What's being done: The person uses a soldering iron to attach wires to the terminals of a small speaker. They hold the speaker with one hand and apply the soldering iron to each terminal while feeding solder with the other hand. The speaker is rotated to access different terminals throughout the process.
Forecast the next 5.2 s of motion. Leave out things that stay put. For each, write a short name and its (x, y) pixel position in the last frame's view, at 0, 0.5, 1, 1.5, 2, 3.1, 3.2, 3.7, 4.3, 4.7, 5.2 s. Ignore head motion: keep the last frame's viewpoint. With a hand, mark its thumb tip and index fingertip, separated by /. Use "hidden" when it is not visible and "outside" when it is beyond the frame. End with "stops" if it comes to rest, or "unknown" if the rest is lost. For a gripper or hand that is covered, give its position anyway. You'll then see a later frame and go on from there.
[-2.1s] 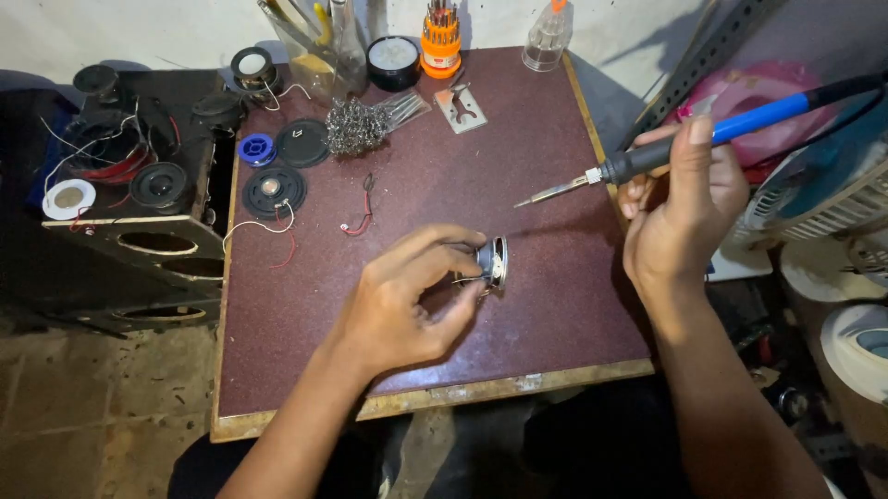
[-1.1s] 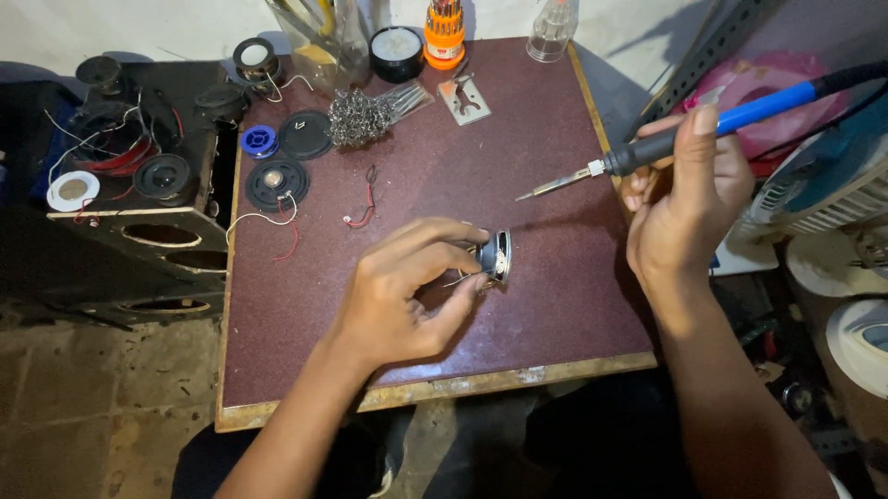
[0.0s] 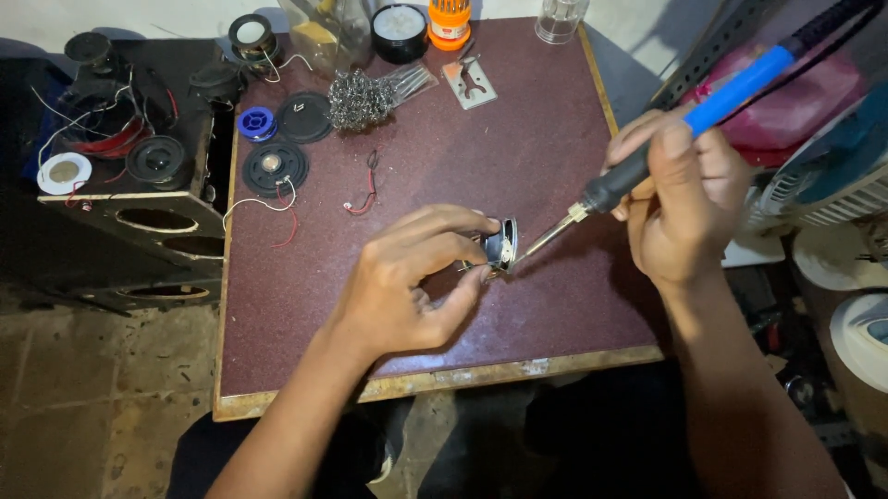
blue-handled soldering iron: (638, 166) (616, 164) (611, 160) (641, 150) (627, 157) (608, 162) (608, 162) (625, 159) (606, 155) (610, 153) (618, 150)
right hand: (670, 132)/(621, 159) (637, 131)/(605, 153) (630, 127)/(600, 151) (666, 112)/(625, 145) (650, 123)/(615, 146) (621, 124)/(592, 151) (623, 126)/(591, 151) (649, 117)/(614, 143) (620, 116)/(590, 144) (626, 114)/(594, 139) (636, 109)/(601, 138)

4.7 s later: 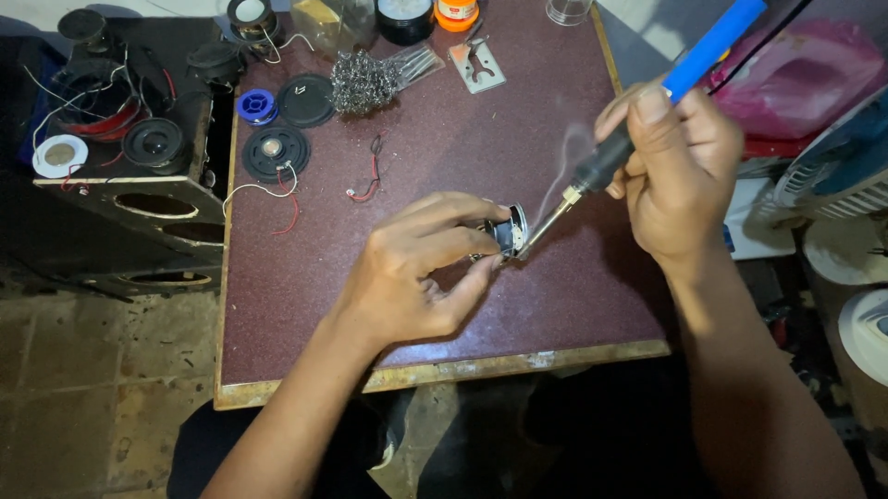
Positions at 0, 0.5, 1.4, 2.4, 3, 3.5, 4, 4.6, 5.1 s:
blue-handled soldering iron: (626, 139) (635, 135) (712, 93) (719, 96) (593, 153) (571, 174) (575, 162) stops
thin silver solder wire: hidden hidden (479, 257) (493, 232) (489, 232) (500, 239) (510, 242) (503, 235) (501, 229)
left hand: (495, 255)/(497, 255) (497, 255)/(499, 256) (500, 261)/(495, 254) (491, 249)/(490, 244) (475, 237)/(471, 237) (485, 246)/(485, 243) (505, 260)/(504, 254) (501, 247)/(496, 245) (479, 235)/(489, 238)
right hand: (645, 97)/(609, 124) (657, 92)/(617, 123) (778, 64)/(700, 93) (777, 69)/(699, 96) (548, 214)/(577, 177) (517, 246)/(540, 207) (525, 233)/(565, 197) (526, 224)/(567, 195) (522, 217)/(557, 187)

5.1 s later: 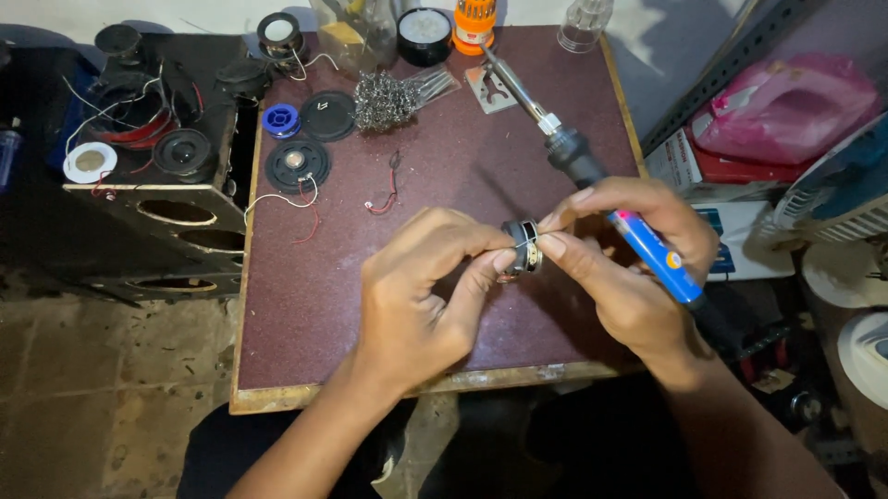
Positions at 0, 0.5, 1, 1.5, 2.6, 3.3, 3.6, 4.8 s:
blue-handled soldering iron: (594, 180) (658, 139) (743, 148) (692, 156) (674, 164) (683, 160) (669, 152) (702, 110)
thin silver solder wire: (522, 244) (517, 250) hidden hidden hidden hidden hidden (505, 263)
left hand: (503, 249)/(512, 251) (503, 255)/(509, 252) (507, 262)/(513, 258) (504, 259)/(499, 262) (512, 248)/(519, 246) (524, 232)/(521, 236) (516, 241)/(519, 243) (518, 266)/(523, 264)
right hand: (540, 233)/(575, 205) (647, 173)/(661, 136) (826, 124)/(729, 140) (736, 119)/(674, 151) (705, 128)/(656, 157) (715, 124)/(665, 157) (711, 112)/(659, 145) (746, 51)/(684, 114)

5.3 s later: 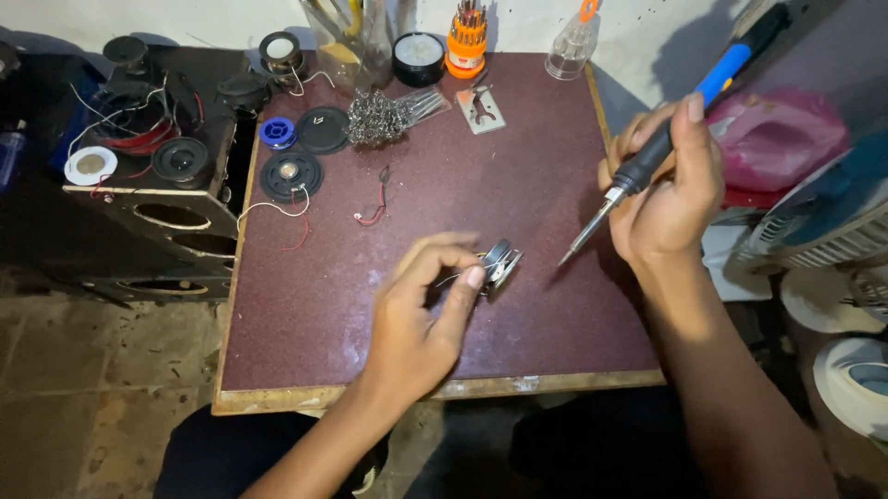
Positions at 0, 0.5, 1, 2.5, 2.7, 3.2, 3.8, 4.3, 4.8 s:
blue-handled soldering iron: (655, 150) (638, 186) (665, 221) (636, 240) (635, 239) (636, 241) stops
thin silver solder wire: (463, 272) (468, 286) (466, 291) (476, 288) stops
left hand: (473, 272)/(477, 275) (459, 290)/(460, 293) (466, 296)/(470, 289) stops
right hand: (694, 102)/(640, 149) (680, 151)/(624, 182) (701, 199)/(657, 215) (659, 214)/(633, 230) (656, 212)/(629, 229) (662, 214)/(638, 231) stops

